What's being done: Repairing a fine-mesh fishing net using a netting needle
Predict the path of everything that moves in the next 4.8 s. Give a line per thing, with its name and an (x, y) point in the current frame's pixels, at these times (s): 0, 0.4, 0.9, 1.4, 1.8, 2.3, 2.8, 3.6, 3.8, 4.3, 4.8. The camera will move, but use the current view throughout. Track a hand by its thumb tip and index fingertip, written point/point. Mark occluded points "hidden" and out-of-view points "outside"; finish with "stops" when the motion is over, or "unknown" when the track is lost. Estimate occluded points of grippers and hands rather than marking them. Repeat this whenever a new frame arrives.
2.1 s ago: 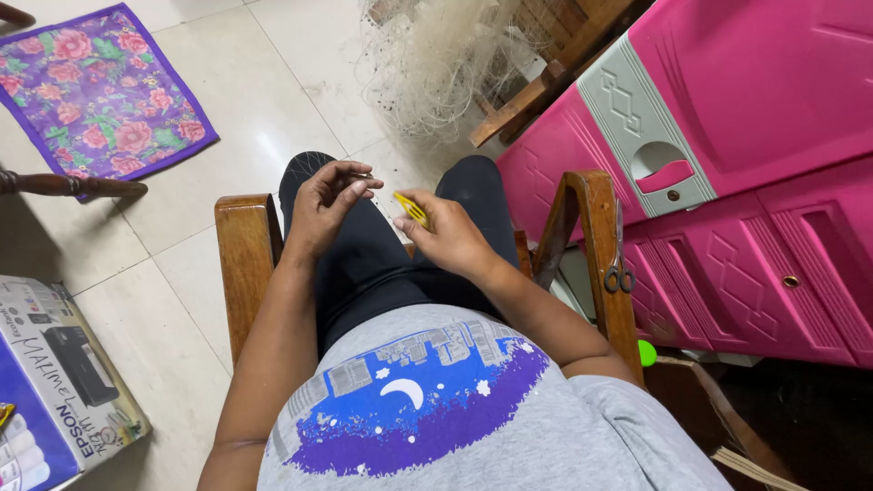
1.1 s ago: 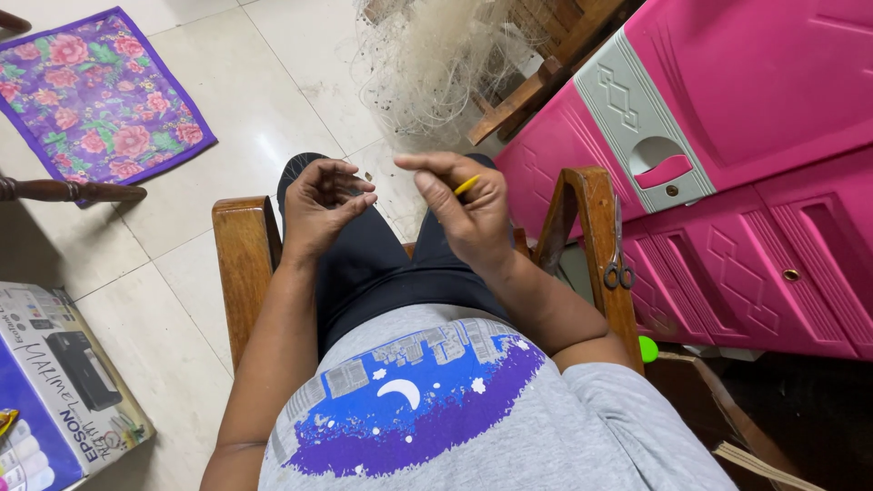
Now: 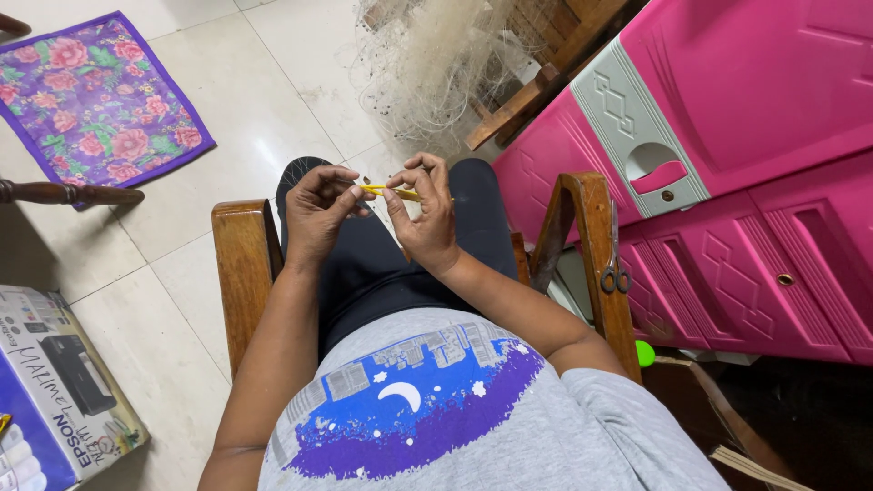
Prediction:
yellow netting needle: (393, 192) (354, 189) (407, 229) (396, 257) (392, 311) (396, 220) (305, 18) (332, 54) (324, 107) (220, 224) (202, 337)
clear fine-mesh net section: (308, 172) (311, 174) (343, 186) (348, 188) (345, 186) (336, 179) (346, 190) stops
left hand: (362, 187)/(357, 176) (372, 196)/(363, 176) (359, 181)/(351, 167) (351, 178)/(343, 165) (330, 168)/(339, 163) (334, 171)/(310, 144) (333, 174)/(311, 151) (339, 173)/(314, 150) (330, 166)/(310, 147) (344, 177)/(324, 148) (348, 175)/(341, 156)
right hand: (387, 187)/(392, 183) (358, 196)/(354, 176) (404, 231)/(408, 225) (388, 265)/(371, 252) (366, 318)/(349, 316) (366, 242)/(339, 200) (300, 112)/(323, 119) (317, 116)/(316, 126) (321, 122)/(303, 132) (216, 228)/(175, 242) (150, 439)/(135, 466)

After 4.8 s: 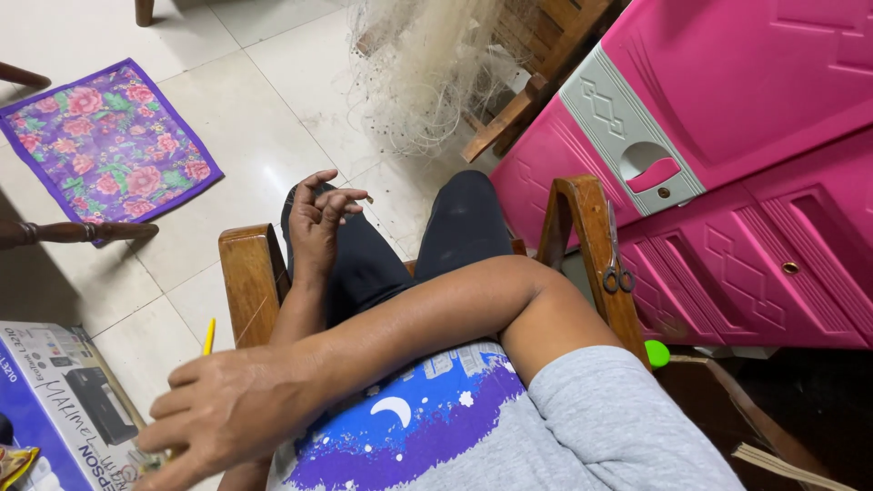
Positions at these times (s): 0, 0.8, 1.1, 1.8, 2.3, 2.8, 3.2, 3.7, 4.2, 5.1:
yellow netting needle: (205, 357) (363, 195) (361, 196) (338, 216) (380, 219) (339, 277) (327, 283) (336, 304) (343, 303) (417, 208)
left hand: (340, 194)/(334, 177) (296, 186)/(320, 176) (296, 187)/(320, 177) (318, 192)/(338, 191) (338, 193)/(361, 188) (339, 203)/(323, 164) (346, 206)/(328, 168) (351, 206)/(328, 168) (349, 205)/(327, 180) (334, 187)/(321, 190)
right hand: (157, 458)/(144, 484) (369, 194)/(363, 187) (364, 197)/(360, 190) (340, 214)/(337, 207) (374, 233)/(368, 228) (329, 273)/(311, 228) (310, 271)/(293, 214) (303, 272)/(285, 215) (305, 272)/(282, 216) (372, 260)/(364, 171)

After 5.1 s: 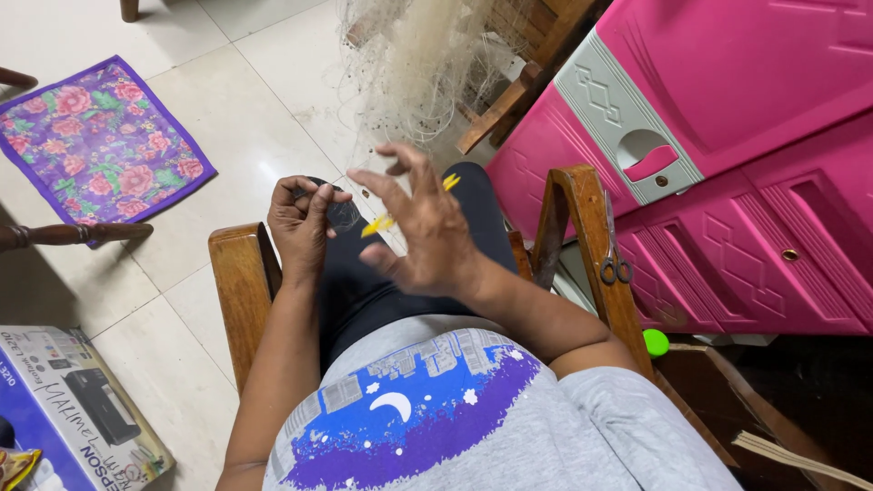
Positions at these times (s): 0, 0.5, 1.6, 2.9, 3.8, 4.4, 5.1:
yellow netting needle: (406, 207) (405, 176) (392, 181) (402, 218) (315, 330) (354, 202) (354, 196)
left hand: (325, 185)/(311, 188) (328, 187)/(315, 191) (337, 189)/(324, 191) (322, 191)/(322, 192) (338, 195)/(317, 184) (254, 229)/(293, 182) (255, 232)/(302, 183)
right hand: (361, 261)/(351, 170) (356, 182)/(360, 161) (355, 187)/(369, 175) (403, 233)/(398, 220) (299, 350)/(291, 362) (356, 203)/(352, 199) (354, 194)/(356, 194)

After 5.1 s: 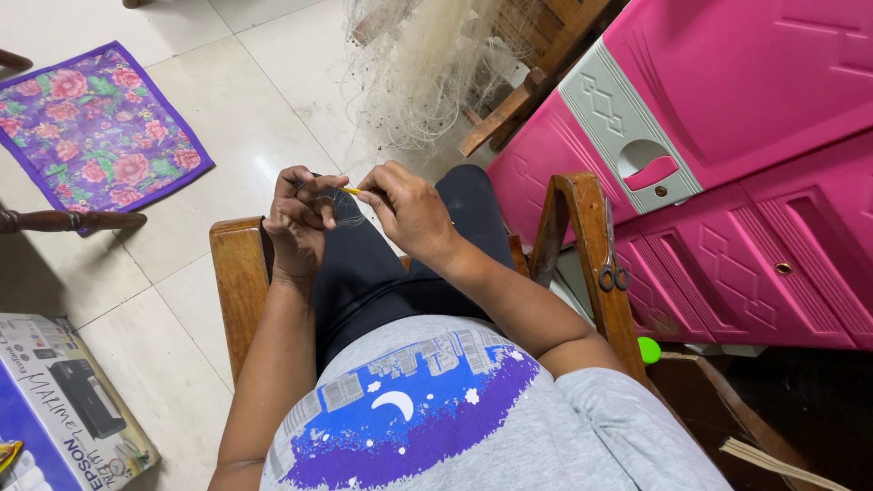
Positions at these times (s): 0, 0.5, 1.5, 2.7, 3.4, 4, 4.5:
yellow netting needle: (360, 194) (370, 201) (349, 212) (441, 182) (386, 178) (341, 121) (330, 126)
clear fine-mesh net section: (342, 209) (345, 211) (341, 205) (341, 208) (322, 202) (326, 202) (330, 201)
left hand: (259, 227)/(307, 178) (251, 218)/(314, 180) (309, 210)/(342, 211) (312, 184)/(303, 186) (270, 176)/(276, 181) (292, 179)/(293, 186) (294, 181)/(300, 184)
right hand: (360, 192)/(362, 192) (354, 195)/(360, 196) (351, 212)/(348, 207) (382, 191)/(369, 188) (386, 185)/(360, 144) (318, 129)/(332, 153) (322, 162)/(320, 161)

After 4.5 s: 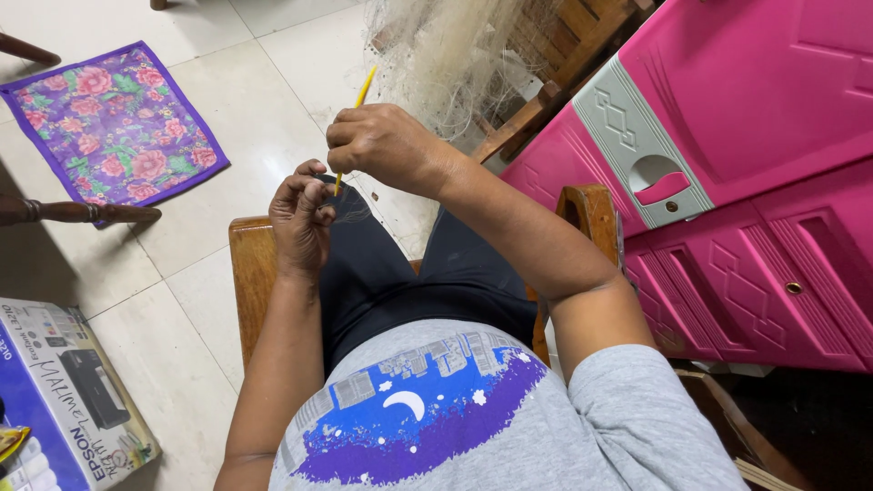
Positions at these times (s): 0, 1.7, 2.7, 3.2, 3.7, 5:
yellow netting needle: (352, 130) hidden hidden (376, 165) (370, 178) (383, 275)
clear fine-mesh net section: (348, 203) (336, 194) (331, 193) (334, 192) (341, 197) (347, 197)
left hand: (314, 181)/(319, 185) (308, 185)/(293, 185) (313, 166)/(290, 186) (312, 166)/(293, 184) (319, 171)/(298, 187) (332, 171)/(306, 191)

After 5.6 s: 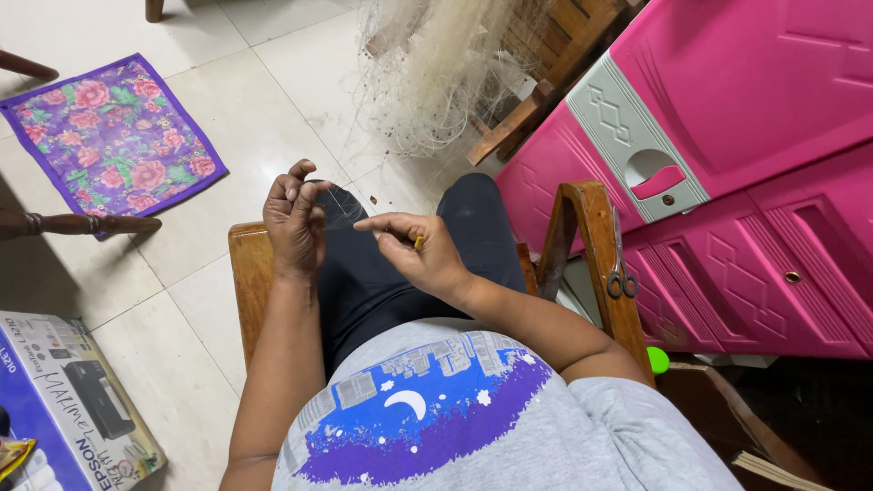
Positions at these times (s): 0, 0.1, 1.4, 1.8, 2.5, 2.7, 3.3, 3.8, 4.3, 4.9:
yellow netting needle: (419, 243) (422, 240) (444, 223) (431, 233) (377, 276) (386, 281) (452, 158) (385, 106) (363, 143) (353, 181)
left hand: (311, 182)/(291, 199) (310, 182)/(291, 199) (309, 196)/(292, 199) (315, 201)/(292, 200) (359, 211)/(325, 199) (362, 207)/(328, 196) (323, 184)/(328, 194) (331, 187)/(337, 200) (332, 191)/(339, 195) (328, 188)/(336, 191)
right hand: (377, 236)/(356, 224) (380, 234)/(360, 223) (399, 213)/(387, 205) (386, 223)/(374, 212) (339, 275)/(324, 234) (341, 281)/(324, 239) (419, 147)/(393, 115) (360, 132)/(356, 136) (355, 175)/(357, 176) (353, 192)/(346, 189)

